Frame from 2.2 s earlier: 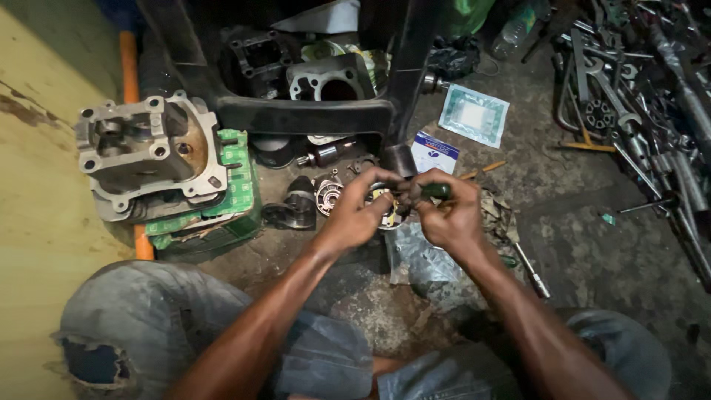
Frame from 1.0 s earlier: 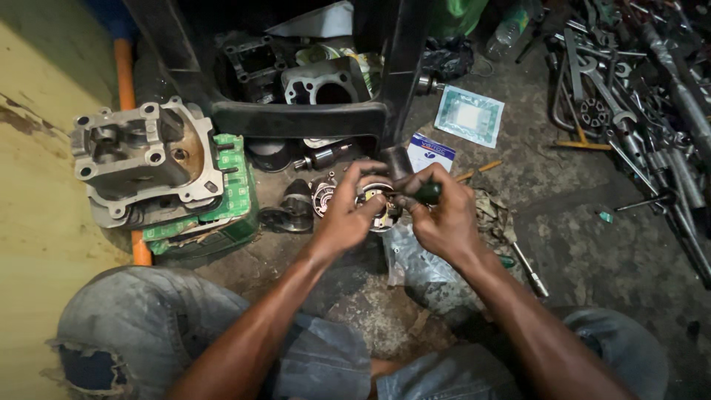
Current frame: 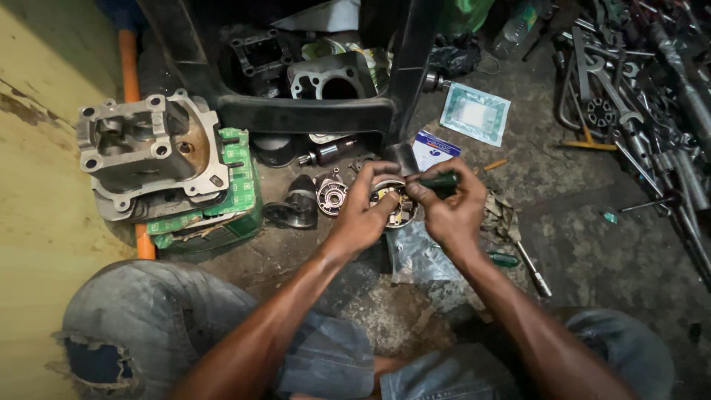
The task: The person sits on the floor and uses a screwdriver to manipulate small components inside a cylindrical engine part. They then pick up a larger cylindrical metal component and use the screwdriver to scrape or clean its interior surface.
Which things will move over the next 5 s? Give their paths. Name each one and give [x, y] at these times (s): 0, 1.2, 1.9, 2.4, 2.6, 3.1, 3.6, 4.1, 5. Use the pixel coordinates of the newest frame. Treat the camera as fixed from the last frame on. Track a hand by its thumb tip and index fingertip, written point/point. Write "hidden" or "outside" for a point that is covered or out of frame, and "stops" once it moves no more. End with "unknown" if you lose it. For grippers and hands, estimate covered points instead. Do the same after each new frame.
green-handled screwdriver: [438, 181] [439, 178] [435, 177] [429, 177] [430, 178] [435, 178] [439, 175] [435, 170] [411, 204]
left hand: [397, 196]/[398, 169] [398, 195]/[399, 169] [394, 199]/[398, 173] [393, 199]/[393, 169] [393, 196]/[393, 169] [392, 194]/[398, 175] [394, 199]/[400, 175] [387, 195]/[387, 165] [383, 208]/[391, 169]
right hand: [413, 185]/[426, 181] [412, 183]/[428, 171] [409, 184]/[423, 172] [406, 182]/[416, 173] [406, 182]/[416, 173] [409, 184]/[419, 176] [412, 179]/[425, 171] [410, 177]/[421, 165] [412, 216]/[392, 203]

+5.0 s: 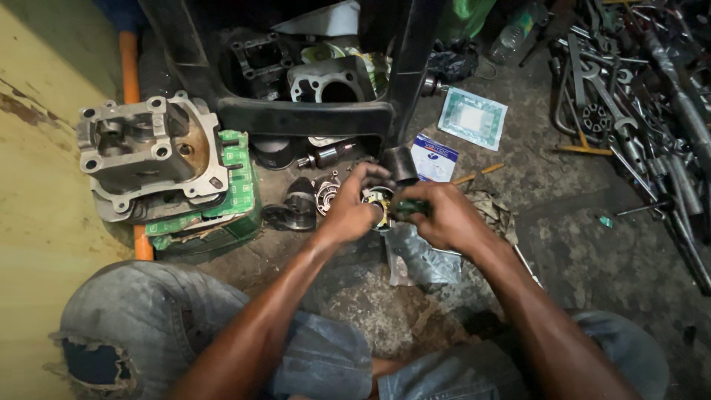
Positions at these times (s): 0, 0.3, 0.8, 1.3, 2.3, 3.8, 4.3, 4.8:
round metal starter motor end cap with brushes: [380, 208] [381, 213] [378, 211] [381, 215] [380, 213] [382, 218] stops
green-handled screwdriver: [409, 207] [408, 202] [404, 199] [407, 200] [399, 212] [395, 208] [390, 210] [385, 216]
left hand: [381, 210]/[390, 172] [380, 219]/[388, 177] [382, 227]/[381, 176] [392, 246]/[387, 167] [384, 240]/[396, 173] [382, 245]/[388, 173] [382, 243]/[389, 172] [383, 253]/[389, 176]
right hand: [410, 219]/[390, 206] [417, 216]/[396, 205] [402, 219]/[400, 204] [394, 221]/[404, 205] [408, 222]/[386, 206] [395, 222]/[394, 199] [395, 224]/[391, 205] [404, 230]/[394, 212]

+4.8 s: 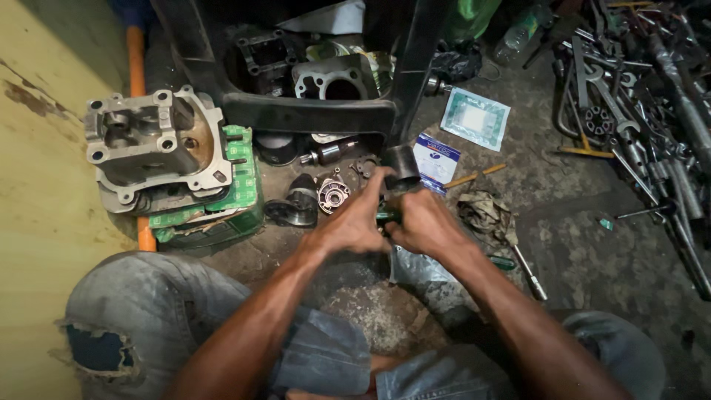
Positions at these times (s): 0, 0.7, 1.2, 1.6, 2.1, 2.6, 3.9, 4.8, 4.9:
round metal starter motor end cap with brushes: [383, 220] [384, 219] [386, 218] [384, 212] [386, 213] [385, 213] [383, 213] [383, 201] [384, 204]
green-handled screwdriver: [387, 214] [387, 210] [389, 210] [391, 214] [409, 221] [414, 214] [417, 211] [422, 202] [419, 210]
left hand: [383, 250]/[391, 174] [391, 245]/[393, 169] [393, 245]/[401, 174] [384, 246]/[389, 176] [379, 242]/[403, 172] [373, 243]/[399, 179] [372, 240]/[397, 180] [385, 236]/[401, 175] [382, 237]/[401, 184]
right hand: [405, 229]/[395, 211] [393, 230]/[385, 201] [395, 230]/[388, 206] [407, 230]/[399, 214] [430, 229]/[399, 218] [405, 239]/[393, 214] [402, 239]/[396, 223] [419, 215]/[403, 199] [425, 215]/[404, 205]

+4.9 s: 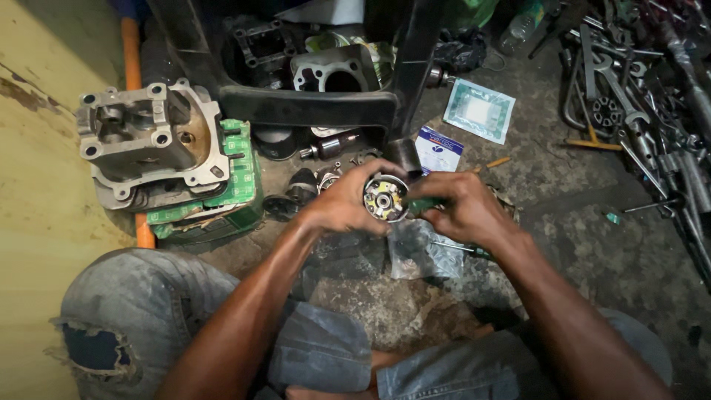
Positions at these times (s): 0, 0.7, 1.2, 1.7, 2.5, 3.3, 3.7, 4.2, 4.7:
green-handled screwdriver: [421, 204] [421, 192] [416, 192] [419, 188] [416, 188] [405, 193] [398, 194] [397, 195] [394, 200]
left hand: [383, 233]/[402, 178] [401, 218]/[386, 155] [400, 224]/[387, 162] [401, 217]/[390, 157] [385, 215]/[385, 160] [377, 212]/[391, 171] [377, 222]/[392, 176] [381, 221]/[396, 179] [380, 228]/[394, 186]
right hand: [427, 210]/[406, 200] [405, 217]/[398, 188] [405, 214]/[403, 192] [407, 212]/[405, 190] [403, 208]/[400, 191] [401, 207]/[399, 197] [401, 206]/[401, 184] [402, 207]/[397, 191] [407, 214]/[402, 198]

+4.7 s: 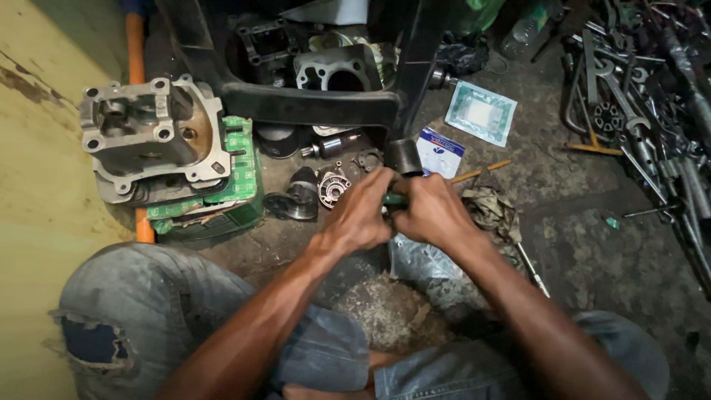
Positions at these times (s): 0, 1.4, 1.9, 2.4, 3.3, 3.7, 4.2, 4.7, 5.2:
round metal starter motor end cap with brushes: [387, 209] [383, 186] [381, 180] [382, 184] [382, 185] [383, 185] [382, 186] [381, 184] [385, 188]
green-handled screwdriver: [394, 200] [443, 190] [414, 203] [417, 193] stops
left hand: [380, 227]/[394, 186] [405, 220]/[387, 160] [384, 207]/[379, 147] [398, 214]/[380, 155] [384, 206]/[376, 159] [387, 210]/[377, 159] [379, 210]/[378, 159] [374, 208]/[377, 159] [382, 209]/[381, 161]
right hand: [407, 214]/[402, 198] [412, 205]/[407, 180] [390, 211]/[387, 193] [413, 207]/[395, 194] [397, 210]/[394, 190] [414, 201]/[393, 192] [402, 209]/[393, 190] [410, 213]/[393, 180] [393, 207]/[386, 196]

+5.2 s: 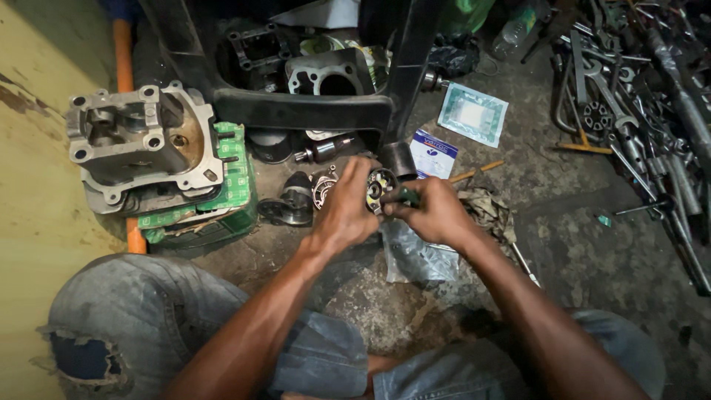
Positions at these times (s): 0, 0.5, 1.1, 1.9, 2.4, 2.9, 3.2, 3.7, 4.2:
green-handled screwdriver: [408, 196] [417, 183] [407, 187] [396, 186] [394, 188] [399, 192] [405, 195] [402, 203] [406, 204]
left hand: [377, 212]/[375, 164] [374, 221]/[377, 172] [373, 222]/[383, 174] [382, 219]/[370, 177] [379, 217]/[372, 178] [398, 229]/[382, 178] [394, 226]/[377, 168] [398, 213]/[378, 161] [396, 208]/[372, 155]
right hand: [388, 210]/[381, 199] [395, 201]/[395, 202] [389, 204]/[393, 203] [386, 208]/[386, 196] [385, 204]/[390, 193] [402, 208]/[393, 206] [394, 221]/[380, 199] [416, 217]/[381, 200] [403, 212]/[385, 201]

